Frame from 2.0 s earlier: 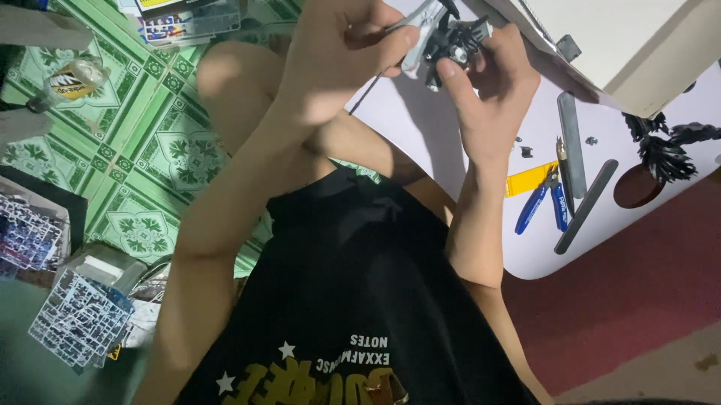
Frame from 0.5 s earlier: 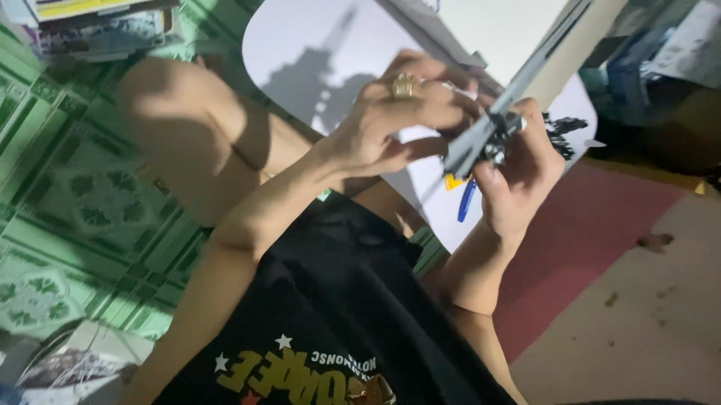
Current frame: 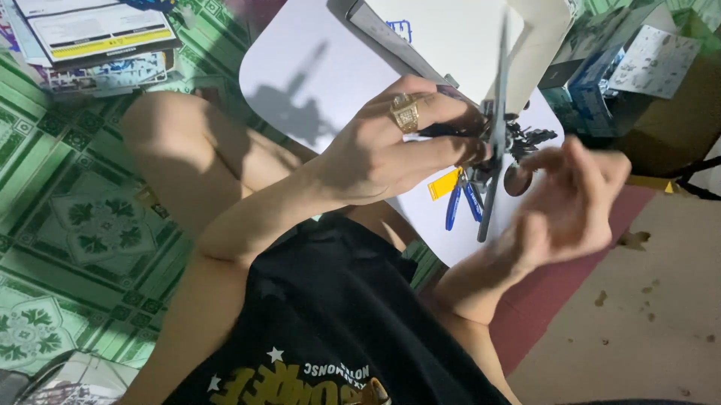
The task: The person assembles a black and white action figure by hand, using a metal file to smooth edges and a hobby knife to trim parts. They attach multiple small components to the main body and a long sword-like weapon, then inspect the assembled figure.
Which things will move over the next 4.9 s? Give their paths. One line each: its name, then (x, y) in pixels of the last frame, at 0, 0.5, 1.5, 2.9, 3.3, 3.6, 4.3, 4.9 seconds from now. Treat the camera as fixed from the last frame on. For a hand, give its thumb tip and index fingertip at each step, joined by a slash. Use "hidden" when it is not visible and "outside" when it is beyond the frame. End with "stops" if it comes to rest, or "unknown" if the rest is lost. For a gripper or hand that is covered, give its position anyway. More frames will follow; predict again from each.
black and white action figure: (473, 133) (458, 124) (363, 107) (426, 163) (463, 181) (470, 176) (449, 159) (442, 144)
long gray model sword: (499, 104) (457, 79) outside (491, 116) (469, 154) (468, 136) (455, 131) (452, 125)
left hand: (467, 152)/(475, 148) (443, 135)/(452, 131) (359, 113)/(359, 97) (431, 158)/(440, 152) (459, 174)/(471, 175) (468, 170)/(482, 170) (455, 163)/(462, 155) (445, 157)/(456, 148)
right hand: (536, 198)/(581, 142) (488, 149)/(527, 99) outside (523, 157)/(515, 145) (481, 188)/(498, 182) (498, 194)/(488, 172) (518, 187)/(495, 175) (484, 183)/(491, 167)

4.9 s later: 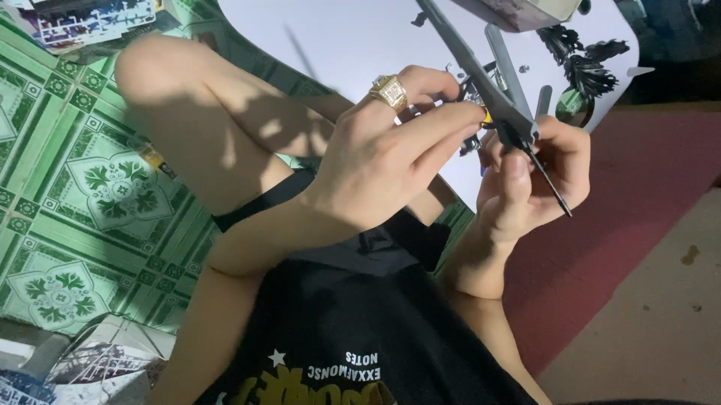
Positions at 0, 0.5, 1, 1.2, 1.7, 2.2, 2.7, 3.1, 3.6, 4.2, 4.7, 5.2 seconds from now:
black and white action figure: (460, 108) (441, 94) (429, 86) (416, 80) (384, 58) (369, 57) (381, 56) (384, 56) (379, 61) (377, 73) (371, 79) (385, 80)
long gray model sword: (478, 77) (463, 69) (460, 51) (447, 46) (439, 29) (463, 43) (432, 59) (433, 58) (433, 57) (432, 61) (395, 67) (353, 64)
left hand: (465, 124)/(478, 114) (469, 136)/(465, 110) (437, 94)/(442, 70) (427, 102)/(433, 67) (406, 73)/(418, 72) (394, 64)/(405, 60) (400, 62)/(407, 60) (418, 78)/(410, 66) (409, 75)/(401, 78) (410, 78)/(412, 76) (396, 130)/(390, 102) (356, 109)/(347, 111)
right hand: (519, 156)/(532, 131) (509, 139)/(517, 130) (482, 92)/(493, 79) (471, 89)/(479, 76) (460, 74)/(467, 63) (485, 91)/(480, 91) (446, 96)/(447, 89) (451, 101)/(452, 92) (450, 102)/(448, 85) (437, 115)/(443, 93) (416, 137)/(419, 117) (360, 131)/(355, 118)

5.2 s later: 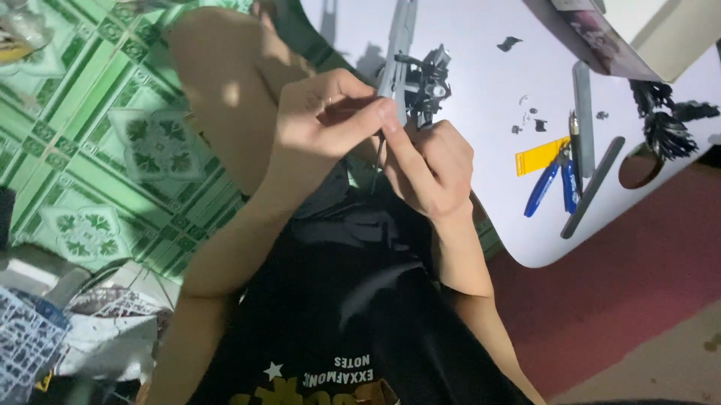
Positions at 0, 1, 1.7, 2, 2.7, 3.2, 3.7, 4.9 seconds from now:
black and white action figure: (428, 81) (460, 68) (454, 57) (453, 50) (452, 47) (457, 51) (461, 61) (451, 53)
long gray model sword: (397, 56) (419, 52) (422, 41) (425, 34) (421, 32) (419, 40) (424, 48) (415, 26)
left hand: (389, 108)/(379, 108) (410, 96)/(405, 62) (414, 72)/(423, 63) (408, 66)/(425, 50) (412, 66)/(426, 49) (411, 64)/(426, 53) (409, 56)/(428, 58) (411, 63)/(415, 56)
right hand: (389, 130)/(386, 116) (517, 140)/(527, 136) (446, 93)/(454, 84) (427, 75)/(427, 75) (437, 76)/(424, 69) (440, 83)/(442, 72) (460, 97)/(467, 93) (459, 96)/(463, 84)

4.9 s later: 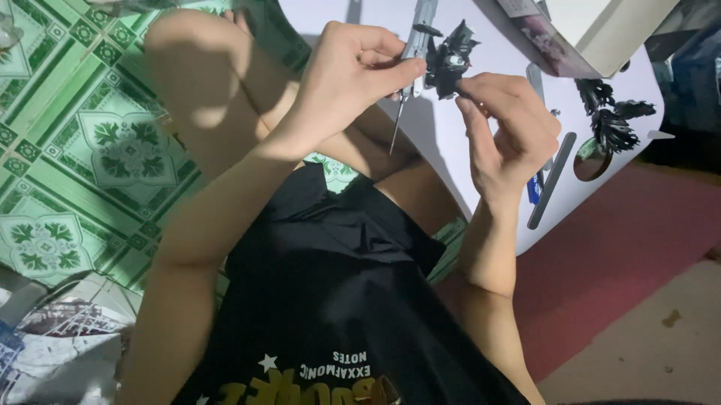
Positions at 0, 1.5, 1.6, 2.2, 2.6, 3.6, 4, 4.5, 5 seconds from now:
black and white action figure: (451, 61) (465, 75) (466, 76) (462, 97) (453, 99) (442, 101) (447, 89) (469, 91) (464, 96)
long gray model sword: (418, 38) (429, 64) (431, 63) (431, 82) (438, 91) (408, 93) (400, 81) (431, 79) (423, 91)
left hand: (416, 70)/(418, 65) (431, 81)/(432, 79) (431, 82)/(424, 90) (432, 121)/(426, 123) (420, 144)/(420, 125) (408, 141)/(402, 109) (411, 123)/(411, 109) (445, 117)/(451, 102) (443, 145)/(449, 127)
right hand: (458, 99)/(462, 86) (469, 116)/(478, 111) (457, 137)/(455, 127) (443, 128)/(435, 127) (429, 151)/(426, 139) (423, 156)/(419, 142) (424, 129)/(417, 120) (442, 125)/(439, 109) (451, 135)/(439, 127)

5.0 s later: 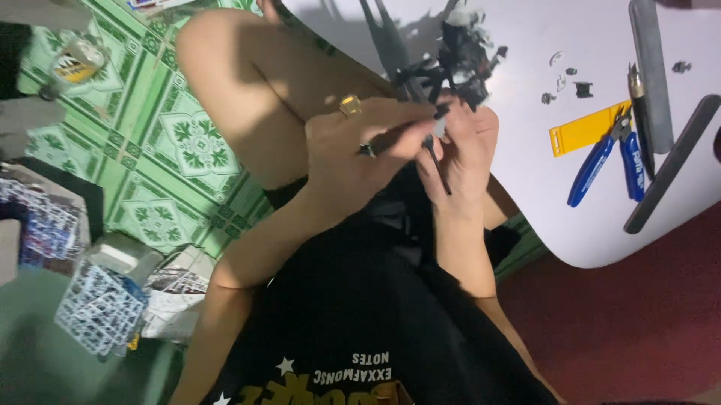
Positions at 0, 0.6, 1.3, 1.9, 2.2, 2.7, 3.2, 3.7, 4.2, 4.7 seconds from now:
black and white action figure: (464, 56) (434, 52) (429, 50) (437, 54) (443, 58) (454, 67) (475, 74) (473, 80) (472, 71) (459, 47)
long gray model sword: (400, 58) (375, 55) (380, 47) (400, 53) (410, 61) (426, 83) (441, 142) (448, 153) (433, 112) (405, 48)
left hand: (426, 134)/(425, 113) (395, 134)/(393, 117) (395, 137)/(389, 120) (392, 133)/(368, 122) (393, 136)/(348, 114) (397, 149)/(351, 100) (399, 151)/(381, 132) (400, 155)/(382, 129) (399, 148)/(386, 116) (393, 111)/(396, 97)
right hand: (457, 111)/(441, 100) (445, 131)/(435, 129) (434, 127)/(429, 114) (454, 137)/(453, 123) (459, 143)/(466, 131) (459, 162)/(472, 128) (460, 171)/(466, 138) (458, 171)/(461, 153) (454, 156)/(470, 133) (453, 116)/(441, 101)

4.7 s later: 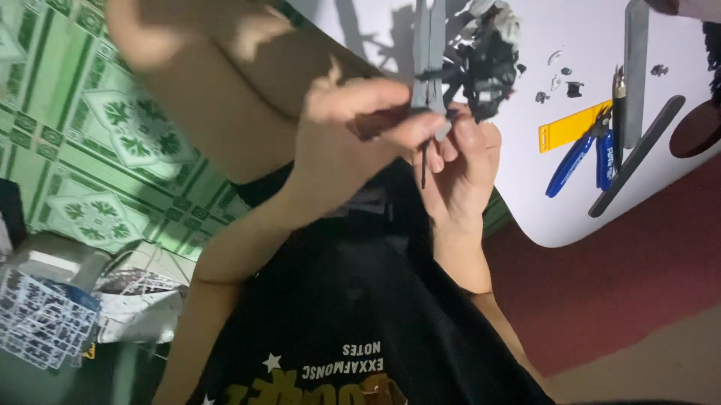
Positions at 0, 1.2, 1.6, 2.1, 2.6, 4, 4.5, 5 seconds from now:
black and white action figure: (487, 61) (536, 17) (526, 21) (529, 34) (512, 29) (495, 31) (634, 16) (651, 55)
long gray model sword: (428, 56) (465, 71) (462, 90) (450, 75) (434, 72) (418, 3) outside outside
left hand: (425, 129)/(424, 112) (452, 81)/(478, 50) (464, 91)/(478, 81) (469, 104)/(489, 88) (457, 101)/(480, 87) (408, 59)/outside (467, 81)/outside (481, 139)/(483, 100)
right hand: (466, 125)/(454, 108) (465, 77)/(473, 48) (462, 92)/(468, 77) (461, 97)/(462, 85) (456, 100)/(454, 85) (493, 97)/outside (620, 64)/outside (639, 93)/outside

